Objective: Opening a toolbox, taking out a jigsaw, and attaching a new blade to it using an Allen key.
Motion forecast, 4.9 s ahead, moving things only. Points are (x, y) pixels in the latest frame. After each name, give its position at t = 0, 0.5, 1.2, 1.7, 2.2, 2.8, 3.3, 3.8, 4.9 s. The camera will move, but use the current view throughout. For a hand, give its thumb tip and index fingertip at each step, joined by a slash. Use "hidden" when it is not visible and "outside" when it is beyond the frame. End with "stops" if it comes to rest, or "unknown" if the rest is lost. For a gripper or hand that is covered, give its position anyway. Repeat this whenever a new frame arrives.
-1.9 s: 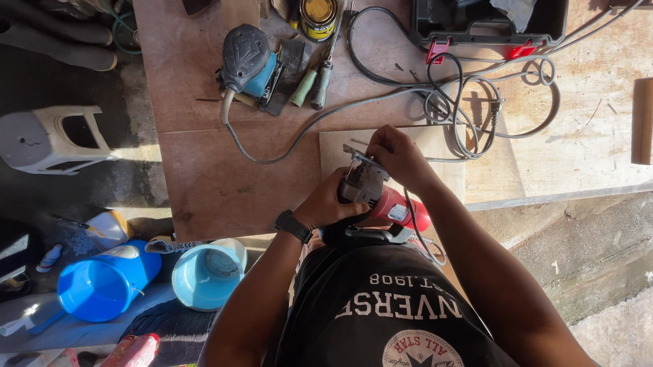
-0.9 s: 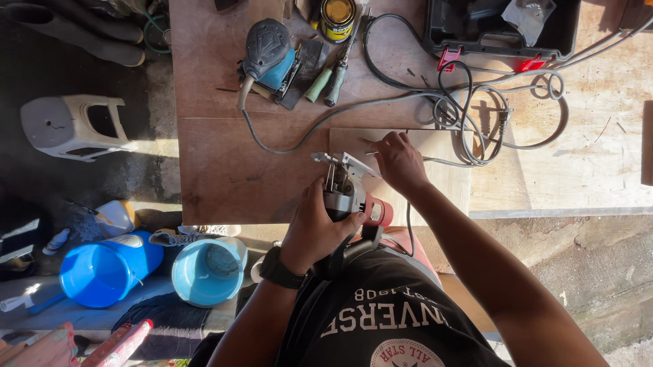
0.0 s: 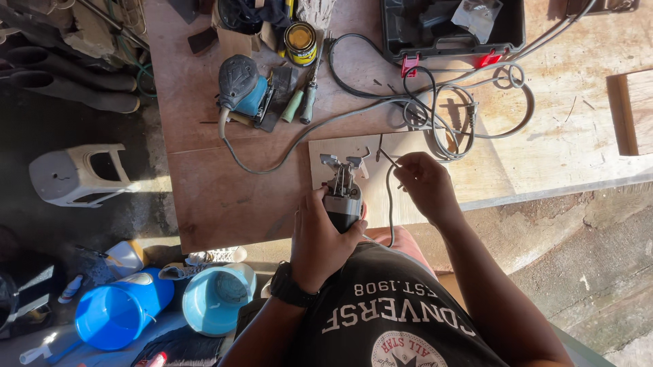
red and black jigsaw: (343, 198) (370, 199) (371, 204) (374, 203) (371, 203) (372, 205) (371, 205) (370, 203) (351, 205)
long Allen key: (390, 159) (397, 196) (391, 196) (394, 196) (393, 193) (391, 195) (390, 195) (394, 195) hidden
left hand: (363, 227)/(326, 187) (389, 219)/(362, 172) (390, 224)/(368, 183) (395, 224)/(373, 183) (391, 222)/(370, 184) (392, 224)/(371, 185) (391, 225)/(370, 185) (389, 224)/(369, 184) (369, 218)/(343, 186)
right hand: (398, 172)/(399, 164) (409, 196)/(407, 195) (399, 202)/(391, 193) (399, 198)/(397, 195) (412, 189)/(396, 189) (392, 198)/(396, 199) (395, 196)/(391, 200) (399, 196)/(398, 199) (377, 158)/(379, 156)

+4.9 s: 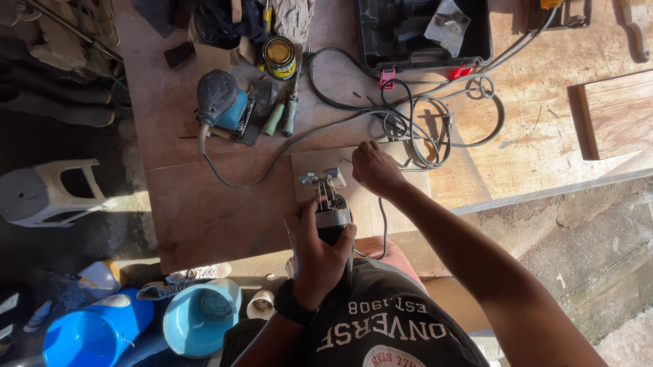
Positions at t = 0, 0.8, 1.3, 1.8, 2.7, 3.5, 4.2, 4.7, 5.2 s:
red and black jigsaw: (332, 216) (343, 211) (350, 212) (352, 214) (350, 216) (351, 215) (349, 222) (346, 229) (343, 228)
short Allen key: (347, 160) (359, 183) (359, 189) (353, 198) (350, 200) (353, 201) (377, 159) hidden hidden
thin dark jigsaw blade: (363, 157) (363, 157) (363, 157) (363, 157) (363, 157) (363, 157) (363, 157) (363, 157) (355, 182)
left hand: (350, 229)/(324, 198) (363, 225)/(336, 194) (369, 231)/(345, 195) (371, 231)/(346, 196) (369, 232)/(346, 195) (371, 233)/(346, 196) (364, 241)/(346, 204) (363, 247)/(340, 209) (360, 248)/(338, 208)
right hand: (357, 167)/(359, 165) (365, 206)/(359, 195) (369, 186)/(364, 187) (360, 195)/(354, 197) (357, 198)/(353, 186) (362, 197)/(365, 167) (375, 161)/(381, 158) (359, 148)/(362, 139) (367, 162)/(366, 159)

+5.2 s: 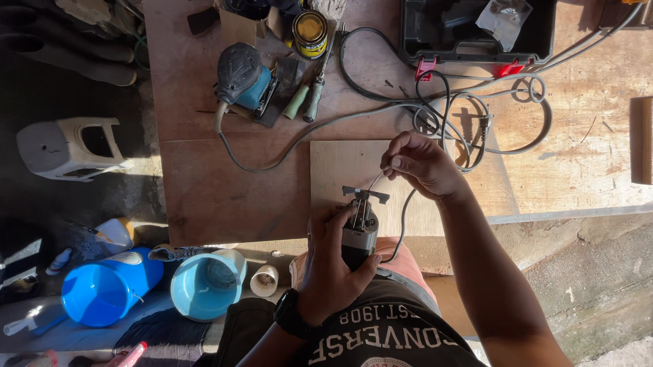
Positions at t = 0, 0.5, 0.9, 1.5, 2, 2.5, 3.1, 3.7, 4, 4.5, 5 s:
short Allen key: hidden hidden hidden hidden hidden hidden (400, 164) (400, 164) (400, 164) (399, 157) (432, 199)
thin dark jigsaw blade: (375, 181) (369, 198) (369, 199) (370, 204) (371, 204) (370, 201) (372, 204) (371, 201) stops
left hand: (374, 256)/(355, 210) (381, 255)/(360, 210) (380, 257)/(360, 213) (382, 259)/(362, 215) (381, 257)/(361, 213) (358, 193)/(373, 164) (356, 191)/(376, 173) (360, 193)/(378, 178) (361, 193)/(378, 179) (359, 194)/(376, 179) (362, 190)/(378, 175)
right hand: (392, 162)/(391, 159) (374, 179)/(371, 176) (376, 181)/(374, 178) (373, 188)/(372, 189) (372, 184)/(368, 190) (374, 185)/(368, 179) (426, 164)/(366, 177) (440, 169)/(420, 166) (444, 176)/(442, 174) (405, 165)/(401, 158) (421, 198)/(415, 194)

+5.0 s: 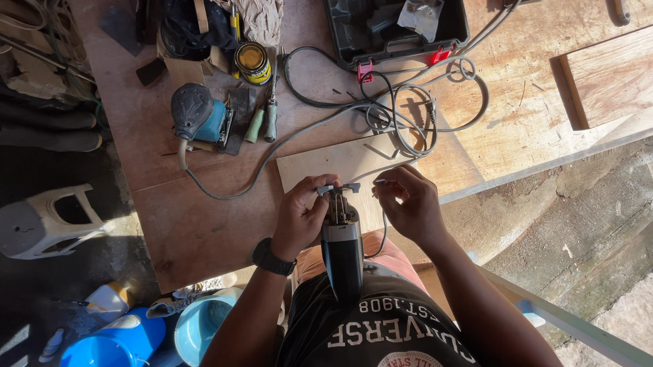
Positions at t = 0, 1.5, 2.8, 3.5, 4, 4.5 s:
short Allen key: (382, 182) (330, 220) (334, 226) (333, 225) (337, 219) (337, 217)
right hand: (383, 187)/(376, 185) (351, 215)/(338, 219) (338, 232)/(357, 236) (352, 220)/(340, 223) (344, 221)/(348, 224) (347, 210)/(356, 221)

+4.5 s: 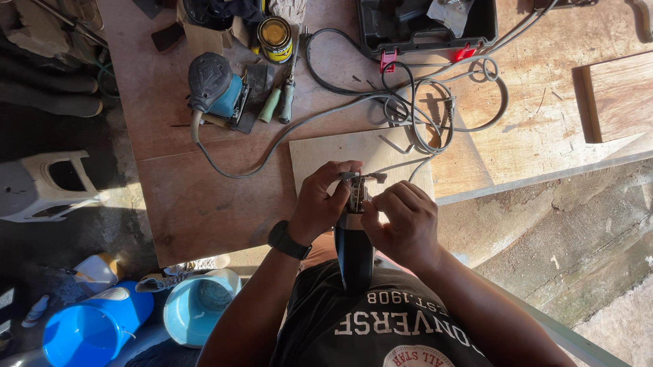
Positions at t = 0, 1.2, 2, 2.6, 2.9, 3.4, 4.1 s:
red and black jigsaw: (354, 228) (353, 227) (329, 218) stops
long Allen key: (395, 146) (395, 146) (386, 140) (364, 182) (352, 195) stops
short Allen key: (368, 202) (373, 190) hidden hidden hidden hidden hidden
left hand: (349, 177)/(361, 162) (342, 177)/(354, 164) (312, 179)/(324, 155) (308, 182)/(319, 156) (310, 182)/(321, 156) (315, 179)/(326, 154) (315, 178)/(327, 155)
right hand: (367, 198)/(376, 210) (394, 186)/(376, 185) (393, 147)/(394, 148) (372, 190)/(366, 176) (364, 195)/(355, 192) (366, 193)/(358, 194) (377, 215)/(361, 202)

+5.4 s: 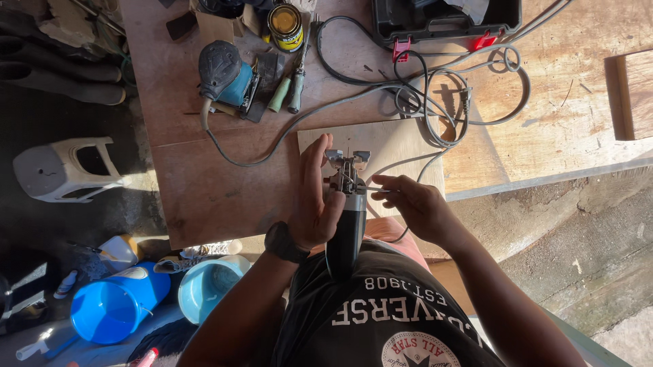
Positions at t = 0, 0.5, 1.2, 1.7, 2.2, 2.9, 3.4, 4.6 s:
red and black jigsaw: (348, 208) (349, 194) (357, 198) (348, 198) (349, 197) (355, 165) (353, 177) (356, 203)
long Allen key: (379, 190) (382, 179) (389, 175) (380, 176) (382, 177) (389, 159) (387, 163) (383, 181)
left hand: (339, 185)/(323, 135) (392, 254)/(391, 250) (410, 259)/(399, 261) (398, 257)/(388, 264) (387, 256)/(384, 270) (376, 202)/(331, 132) (380, 194)/(339, 129) (375, 197)/(330, 146)
right hand: (387, 193)/(381, 192) (400, 183)/(390, 174) (406, 174)/(400, 171) (402, 185)/(395, 170) (400, 157)/(394, 177) (418, 151)/(400, 169) (411, 148)/(394, 167) (402, 159)/(388, 169)

